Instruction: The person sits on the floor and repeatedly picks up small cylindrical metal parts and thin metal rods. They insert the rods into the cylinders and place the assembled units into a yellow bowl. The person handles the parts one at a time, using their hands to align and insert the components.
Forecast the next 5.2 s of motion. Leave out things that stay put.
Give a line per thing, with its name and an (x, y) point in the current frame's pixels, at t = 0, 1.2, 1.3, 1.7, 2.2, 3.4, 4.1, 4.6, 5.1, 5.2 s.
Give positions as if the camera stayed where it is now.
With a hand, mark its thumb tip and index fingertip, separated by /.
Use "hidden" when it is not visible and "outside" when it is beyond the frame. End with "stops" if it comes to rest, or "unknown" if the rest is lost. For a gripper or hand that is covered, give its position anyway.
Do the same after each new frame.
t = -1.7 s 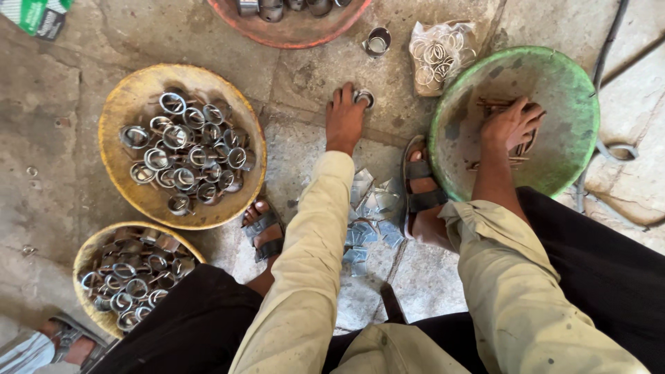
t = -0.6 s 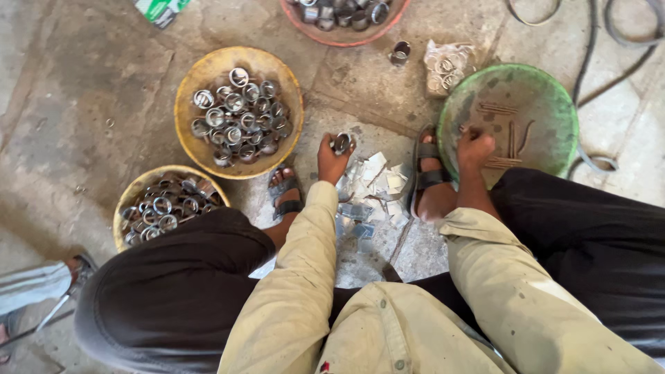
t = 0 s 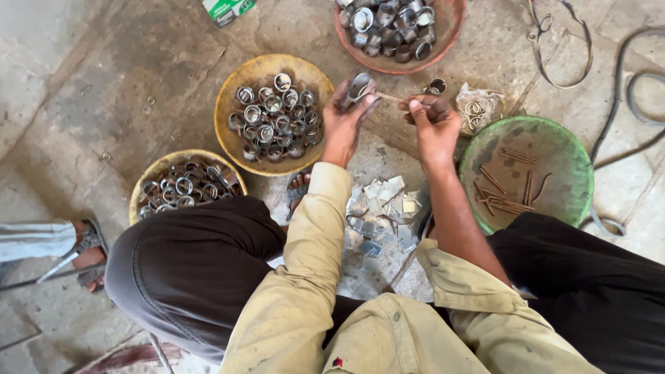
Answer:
metal cylinder: (359, 87) (372, 80) (372, 81) (363, 83) (365, 80) (302, 95) hidden hidden hidden hidden
thin metal rod: (391, 98) (386, 93) (385, 94) (376, 96) (376, 95) hidden hidden hidden hidden hidden
metal cylinder: (435, 88) (435, 88) (435, 88) (435, 88) (435, 88) (435, 88) (435, 88) (418, 120) (356, 134) (385, 149)
left hand: (371, 99)/(357, 74) (383, 96)/(366, 61) (380, 99)/(365, 64) (372, 99)/(357, 65) (370, 98)/(359, 61) (309, 106)/(292, 85) (430, 109)/(451, 88) (421, 130)/(427, 120) (373, 131)/(368, 113) (383, 134)/(378, 108)
right hand: (415, 101)/(411, 99) (397, 108)/(393, 106) (395, 107)/(391, 108) (388, 105)/(384, 107) (387, 100)/(381, 104) (545, 175)/(574, 173) (524, 169)/(533, 165) (522, 164)/(534, 166) (508, 173)/(528, 175) (506, 179)/(532, 186)

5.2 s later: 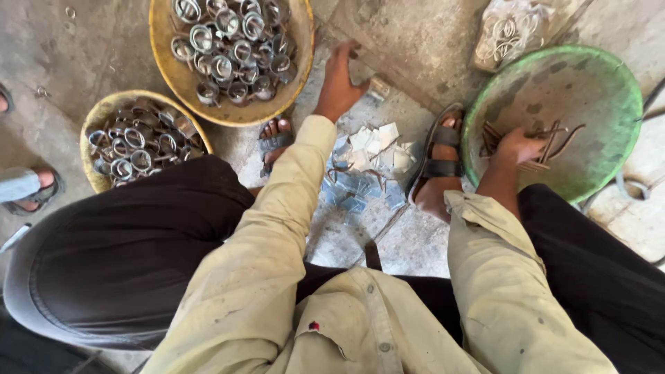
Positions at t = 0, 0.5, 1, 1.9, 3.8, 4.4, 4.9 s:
metal cylinder: (377, 88) (361, 97) (347, 105) (348, 98) hidden hidden hidden
thin metal rod: hidden hidden (508, 64) (402, 88) (420, 55) stops
left hand: (367, 82)/(357, 48) (373, 108)/(386, 87) (355, 115)/(348, 88) (355, 98)/(344, 76) unknown
right hand: (526, 121)/(557, 130) (531, 125)/(556, 132) (516, 57)/(526, 53) (396, 90)/(402, 94) unknown

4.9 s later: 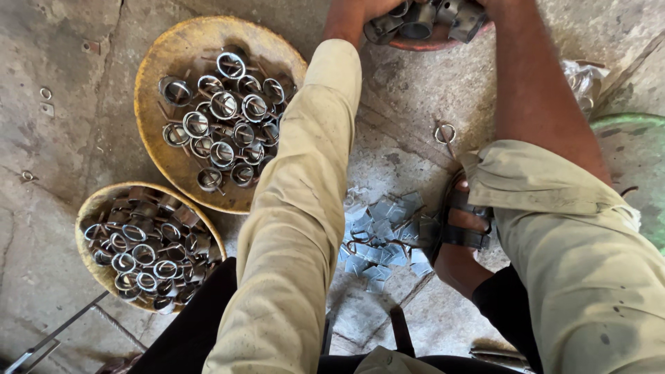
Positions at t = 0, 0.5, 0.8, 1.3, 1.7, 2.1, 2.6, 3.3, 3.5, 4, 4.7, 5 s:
bunch of metal cylinders: hidden (401, 39) (385, 132) (389, 170) (390, 176) (390, 176) (390, 176) hidden hidden hidden hidden hidden
metal cylinder: hidden hidden hidden (361, 140) (361, 140) (361, 140) (361, 140) (361, 152) (364, 157) (379, 169) stops
metal cylinder: hidden hidden hidden hidden hidden hidden hidden hidden hidden (483, 191) (492, 181) (492, 181)
metal cylinder: hidden hidden hidden hidden hidden hidden hidden hidden hidden hidden (458, 165) (443, 169)

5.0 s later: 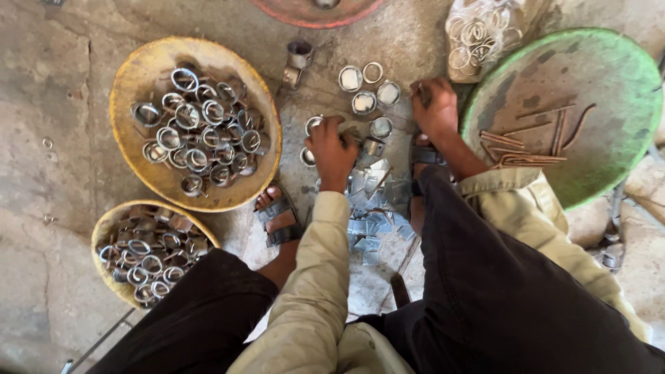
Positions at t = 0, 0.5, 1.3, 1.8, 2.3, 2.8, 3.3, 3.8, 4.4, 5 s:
metal cylinder: (309, 156) (309, 156) (309, 156) (309, 156) (309, 156) (292, 155) (328, 135) (328, 135) (328, 135) hidden
metal cylinder: (380, 128) (380, 128) (375, 129) (382, 87) (382, 87) (382, 87) (382, 87) (382, 87) hidden hidden
metal cylinder: (351, 136) (344, 129) (333, 125) (333, 125) (333, 125) (333, 125) (333, 125) (333, 125) hidden hidden
metal cylinder: (339, 177) (339, 177) (339, 177) (339, 177) (336, 165) (324, 157) (347, 157) (350, 153) hidden hidden
metal cylinder: (372, 149) (372, 149) (372, 149) (370, 151) (374, 126) (376, 121) (383, 119) (389, 112) (346, 104) (212, 209)
thin metal rod: hidden hidden hidden hidden hidden hidden hidden (511, 95) (393, 116) (213, 308)
left hand: (348, 134)/(341, 116) (347, 141)/(340, 122) (301, 149)/(289, 134) (305, 176)/(285, 172) (329, 163)/(321, 157) (316, 153)/(287, 146) (353, 161)/(331, 148) (389, 128)/(389, 117) (365, 118)/(335, 80) (239, 237)/(201, 185)
right hand: (414, 91)/(417, 85) (377, 80)/(379, 63) (372, 131)/(371, 122) (373, 167)/(373, 154) (373, 143)/(375, 131) (384, 133)/(382, 107) (468, 104)/(469, 90) (513, 101)/(511, 85) (420, 117)/(418, 115) (219, 335)/(234, 293)

